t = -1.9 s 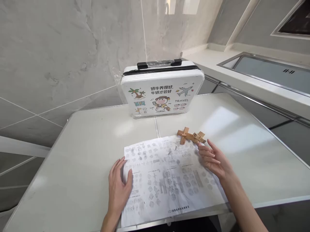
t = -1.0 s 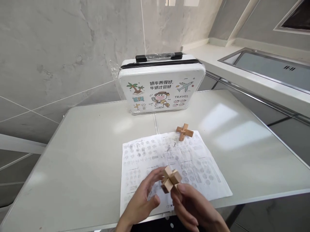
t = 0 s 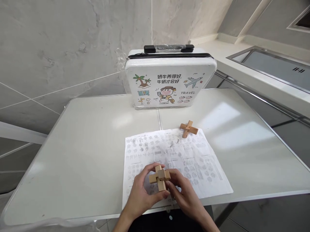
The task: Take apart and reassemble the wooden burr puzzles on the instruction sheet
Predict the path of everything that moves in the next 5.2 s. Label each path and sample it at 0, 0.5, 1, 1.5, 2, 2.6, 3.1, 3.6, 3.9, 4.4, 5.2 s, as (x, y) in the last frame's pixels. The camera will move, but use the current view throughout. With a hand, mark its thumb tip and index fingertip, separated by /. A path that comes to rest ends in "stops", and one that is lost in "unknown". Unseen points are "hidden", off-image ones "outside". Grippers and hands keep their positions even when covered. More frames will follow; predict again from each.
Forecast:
light wooden burr puzzle: (160, 177) (156, 176) (155, 170) (149, 175) (146, 168) (146, 170) (149, 169) (132, 144) (131, 141) stops
left hand: (169, 192)/(161, 166) (162, 186)/(158, 165) (154, 176)/(147, 159) (146, 176)/(148, 171) (138, 172)/(134, 177) (149, 181)/(144, 164) (156, 174)/(151, 155) (140, 147)/(132, 134) (140, 143)/(132, 132) (139, 144)/(133, 132) (167, 148)/(166, 150)
right hand: (166, 180)/(160, 177) (164, 177)/(160, 176) (164, 174)/(161, 170) (157, 181)/(153, 179) (159, 171)/(161, 171) (157, 175)/(156, 171) (182, 170)/(179, 170) (181, 171)/(178, 171) (182, 171)/(178, 170) (181, 170)/(178, 171) (184, 164)/(181, 165)

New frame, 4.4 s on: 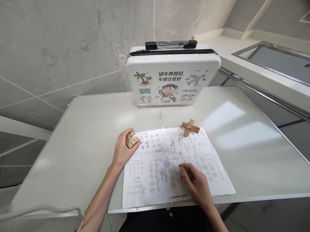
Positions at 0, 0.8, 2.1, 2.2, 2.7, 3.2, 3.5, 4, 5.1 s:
brown cross puzzle slat with oval slot: (190, 128) (190, 128) (169, 151) (170, 152) (171, 154) (172, 156) (173, 159) (172, 160) (177, 146)
brown notched puzzle slat: hidden hidden (168, 158) (169, 159) (170, 161) (170, 163) (171, 165) (171, 166) (174, 156)
brown notched puzzle slat: hidden hidden (161, 151) (162, 152) (162, 154) (162, 156) (162, 158) (161, 160) (165, 146)
left hand: (139, 141)/(133, 130) (168, 146)/(167, 149) (174, 169)/(171, 138) (173, 171)/(172, 140) (174, 173)/(174, 144) (175, 175)/(175, 146) (176, 179)/(176, 149) (175, 181)/(176, 150) (173, 161)/(179, 158)
right hand: (181, 169)/(178, 170) (184, 162)/(182, 163) (178, 154)/(173, 152) (178, 155)/(174, 154) (179, 157)/(174, 155) (179, 159)/(174, 156) (180, 162)/(174, 159) (179, 164)/(172, 162) (179, 157)/(176, 158)

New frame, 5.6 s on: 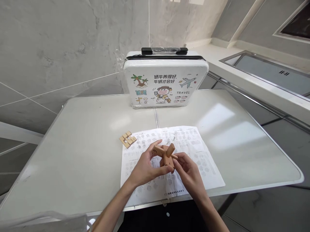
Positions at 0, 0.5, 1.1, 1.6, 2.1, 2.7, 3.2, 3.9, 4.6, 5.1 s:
brown cross puzzle slat with oval slot: (170, 150) (168, 153) (168, 161) (165, 163) (172, 161) (171, 161) (168, 162) (154, 170) (154, 183) (150, 182)
brown notched puzzle slat: (168, 160) (167, 159) (166, 161) (140, 146) (126, 150) stops
brown notched puzzle slat: (159, 151) (155, 155) (152, 159) (155, 159) (165, 157) (164, 157) (161, 157) (149, 169) (146, 175) (129, 170)
left hand: (173, 169)/(163, 140) (172, 174)/(162, 140) (167, 182)/(153, 141) (144, 155)/(130, 138) (133, 157)/(122, 140) (131, 154)/(120, 140) (135, 152)/(120, 140) (147, 162)/(150, 168) (142, 167)/(145, 176) (120, 165)/(125, 172)
right hand: (173, 160)/(171, 160) (169, 165)/(167, 165) (168, 168)/(163, 167) (169, 168)/(167, 168) (176, 167)/(174, 167) (176, 167)/(173, 167) (173, 167)/(171, 168) (160, 174)/(160, 177) (153, 183)/(154, 176) (148, 176)/(144, 171)

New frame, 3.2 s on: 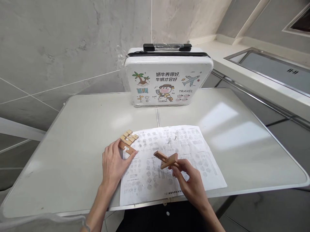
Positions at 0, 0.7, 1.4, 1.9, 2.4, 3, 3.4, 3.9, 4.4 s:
brown cross puzzle slat with oval slot: (169, 161) (155, 170) (156, 183) (153, 181) (146, 171) (144, 175) (145, 175) (126, 168) (123, 164)
brown notched puzzle slat: (161, 157) (149, 168) (147, 174) (129, 168) (122, 159) (125, 158) (124, 156) stops
left hand: (136, 150)/(121, 138) (148, 161)/(150, 167) (142, 166)/(146, 175) (120, 164)/(126, 170) (118, 153)/(116, 167) (121, 152)/(119, 166) (132, 161)/(132, 166) (119, 162)/(115, 174) (118, 158)/(116, 172)
right hand: (174, 167)/(171, 167) (160, 173)/(160, 177) (154, 183)/(154, 175) (148, 175)/(144, 170) (143, 167)/(141, 166) (142, 172)/(142, 172) (146, 173)/(145, 174) (154, 173)/(152, 171) (170, 171)/(167, 170)

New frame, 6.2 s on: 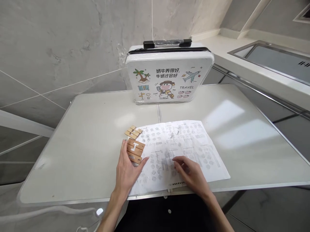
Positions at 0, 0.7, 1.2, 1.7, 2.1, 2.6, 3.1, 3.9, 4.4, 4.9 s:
light wooden burr puzzle: (133, 133) (133, 133) (133, 133) (134, 131) (135, 132) (169, 153) (173, 155) (173, 156) (172, 163) (169, 162)
left hand: (146, 157)/(125, 139) (146, 157)/(127, 138) (133, 147)/(123, 136) (141, 135)/(131, 124) (140, 130)/(136, 125) (177, 159)/(178, 143) (180, 166)/(181, 142) (170, 168)/(163, 147) (173, 175)/(170, 152) (175, 180)/(171, 156)
right hand: (175, 163)/(172, 162) (161, 169)/(158, 169) (183, 161)/(179, 163) (187, 158)/(184, 159) (187, 158)/(183, 159) (187, 157)/(184, 158) (181, 163)/(180, 158) (190, 161)/(188, 159) (180, 165)/(174, 164) (175, 162)/(173, 160)

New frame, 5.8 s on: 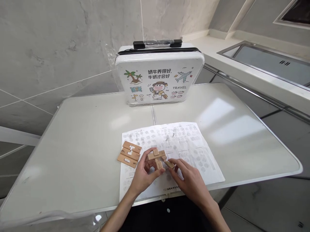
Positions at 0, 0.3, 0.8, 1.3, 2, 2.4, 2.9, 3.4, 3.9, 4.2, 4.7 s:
light wooden burr puzzle: (159, 159) (165, 165) (166, 167) (166, 171) (169, 167) (192, 129) stops
left hand: (164, 170)/(156, 149) (171, 179)/(163, 156) (172, 183)/(166, 158) (173, 187)/(168, 161) (172, 189)/(166, 153) (169, 176)/(171, 166) (157, 164)/(161, 160) (153, 154)/(156, 159) (155, 155)/(158, 161) (155, 158)/(157, 165) (143, 155)/(131, 143)
right hand: (170, 168)/(167, 162) (174, 170)/(171, 166) (175, 171)/(170, 167) (177, 172)/(170, 166) (177, 166)/(177, 177) (197, 129)/(198, 140) (197, 127)/(198, 136) (197, 130)/(200, 141) (183, 158)/(188, 170) stops

